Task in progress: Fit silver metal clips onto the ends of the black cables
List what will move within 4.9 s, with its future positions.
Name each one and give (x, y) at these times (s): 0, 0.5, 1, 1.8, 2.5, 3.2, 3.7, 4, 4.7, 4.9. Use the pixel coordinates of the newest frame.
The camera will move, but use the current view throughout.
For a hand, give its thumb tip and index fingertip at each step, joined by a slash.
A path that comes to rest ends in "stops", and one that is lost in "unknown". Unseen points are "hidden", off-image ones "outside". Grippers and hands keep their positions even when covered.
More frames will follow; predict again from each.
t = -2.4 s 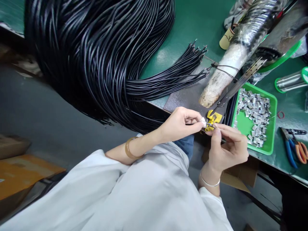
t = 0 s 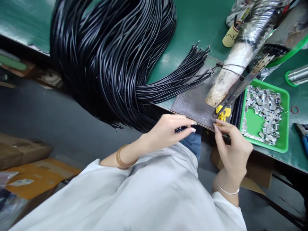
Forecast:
bundle of black cables: (120, 71) (122, 62) (120, 49) (115, 73) (119, 69) stops
black cable: hidden hidden hidden hidden (158, 86) (196, 123) (197, 124) (197, 124) (200, 131) (195, 125)
silver metal clip: hidden hidden hidden hidden (256, 119) (225, 124) (213, 122) (214, 122) (217, 123) (213, 120)
left hand: (192, 130)/(195, 125) (175, 91)/(168, 87) (156, 57)/(151, 77) (193, 102)/(191, 101) (176, 83)/(176, 85) (212, 129)/(211, 129) (213, 129)/(210, 130) (213, 126)/(210, 129) (212, 131)/(212, 134) (212, 128)/(207, 132)

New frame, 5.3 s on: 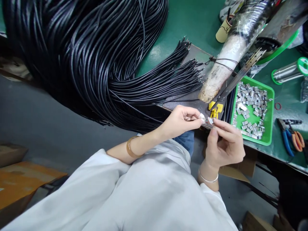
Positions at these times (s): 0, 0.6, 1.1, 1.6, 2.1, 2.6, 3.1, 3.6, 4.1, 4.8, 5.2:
black cable: (191, 117) (192, 113) (194, 110) (194, 112) (193, 112) (194, 113) (193, 115) (195, 112) (194, 118) (192, 117) (194, 112)
silver metal clip: (210, 120) (208, 114) (209, 110) (208, 111) (209, 112) (210, 114) (210, 115) (213, 112) (214, 119) (210, 118) (209, 111)
left hand: (207, 124)/(203, 124) (208, 117)/(205, 120) (208, 112)/(207, 115) (208, 114)/(207, 115) (207, 114)/(207, 116) (207, 116)/(207, 118) (206, 119)/(207, 120) (207, 115)/(211, 115) (208, 123)/(208, 124) (207, 119)/(205, 122) (208, 113)/(206, 118)
right hand: (213, 128)/(214, 127) (206, 123)/(210, 124) (210, 119)/(213, 120) (210, 118)/(213, 118) (210, 118)/(212, 121) (210, 120)/(213, 122) (211, 119)/(214, 120) (210, 117)/(212, 116) (212, 122)/(216, 122) (233, 127)/(241, 124) (209, 119)/(213, 118)

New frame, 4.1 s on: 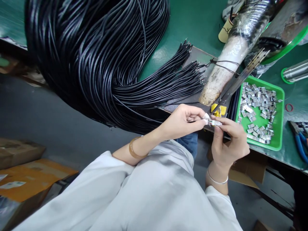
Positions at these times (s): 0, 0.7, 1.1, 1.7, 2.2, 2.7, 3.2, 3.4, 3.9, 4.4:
black cable: (194, 121) (193, 121) (194, 115) (195, 116) (192, 119) (192, 115) (192, 115) (193, 116) (192, 116) (193, 121)
silver metal clip: (215, 123) (211, 121) (210, 114) (212, 116) (211, 121) (211, 114) (210, 114) (210, 114) (210, 114) (211, 118)
left hand: (209, 127)/(209, 127) (208, 123)/(206, 125) (209, 116)/(207, 121) (209, 117)/(205, 122) (206, 122)/(203, 124) (207, 116)/(206, 118) (209, 116)/(206, 122) (207, 117)/(206, 122) (205, 117)/(207, 119) (204, 122)/(206, 124)
right hand: (214, 125)/(217, 126) (235, 131)/(244, 128) (211, 122)/(214, 121) (211, 124)/(213, 127) (214, 125)/(217, 127) (212, 120)/(213, 121) (209, 122)/(211, 125) (209, 122)/(211, 124) (208, 122)/(210, 124) (209, 125)/(212, 128)

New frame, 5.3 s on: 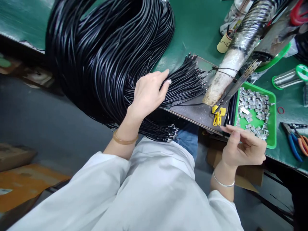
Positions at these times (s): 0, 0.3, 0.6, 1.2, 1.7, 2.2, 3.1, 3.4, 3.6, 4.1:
black cable: hidden hidden (190, 106) (191, 103) (201, 131) (199, 120) (198, 127) (200, 127) (198, 125) (196, 119)
silver metal clip: hidden hidden hidden (253, 125) (248, 124) (221, 120) (212, 122) (214, 122) (215, 120) (215, 120)
left hand: (169, 80)/(171, 73) (164, 94)/(169, 88) (193, 109)/(192, 109) (192, 103)/(193, 106) (207, 132)/(207, 135) (212, 126)/(208, 124) (213, 130)/(208, 132) (213, 135)/(213, 133) (214, 131)/(210, 132) (212, 123)/(207, 124)
right hand: (233, 131)/(232, 131) (259, 142)/(272, 135) (250, 124)/(254, 124) (248, 124)/(251, 125) (250, 121)/(254, 124) (223, 124)/(222, 124) (214, 130)/(212, 127) (214, 130)/(214, 131) (217, 127)/(217, 127) (218, 127)/(222, 126)

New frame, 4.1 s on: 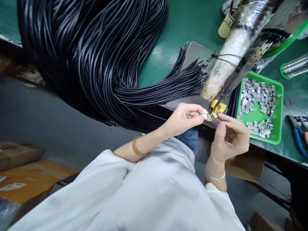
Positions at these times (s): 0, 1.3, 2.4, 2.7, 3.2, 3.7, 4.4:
black cable: (194, 116) (197, 110) (196, 110) (197, 110) (196, 112) (198, 109) (202, 123)
left hand: (212, 120)/(206, 121) (211, 112)/(211, 114) (210, 111)/(209, 114) (212, 113)/(211, 115) (211, 114)/(211, 117) (211, 112)/(213, 113) (209, 122)/(215, 124)
right hand: (218, 124)/(222, 122) (212, 119)/(215, 119) (212, 118)/(214, 120) (214, 117)/(215, 117) (213, 119)/(216, 119) (213, 115)/(216, 114) (223, 118)/(226, 120)

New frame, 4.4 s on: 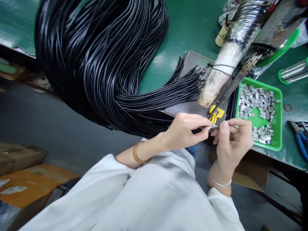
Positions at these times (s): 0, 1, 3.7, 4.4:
black cable: (199, 128) (194, 118) hidden hidden
black cable: hidden hidden (196, 141) (194, 121)
silver metal clip: (214, 127) (211, 118) hidden hidden
left hand: (207, 128)/(212, 130) (211, 123)/(208, 122) (204, 146)/(204, 150) (210, 128)/(205, 127)
right hand: (221, 124)/(224, 126) (211, 124)/(213, 124) (251, 118)/(254, 116) (212, 125)/(213, 124)

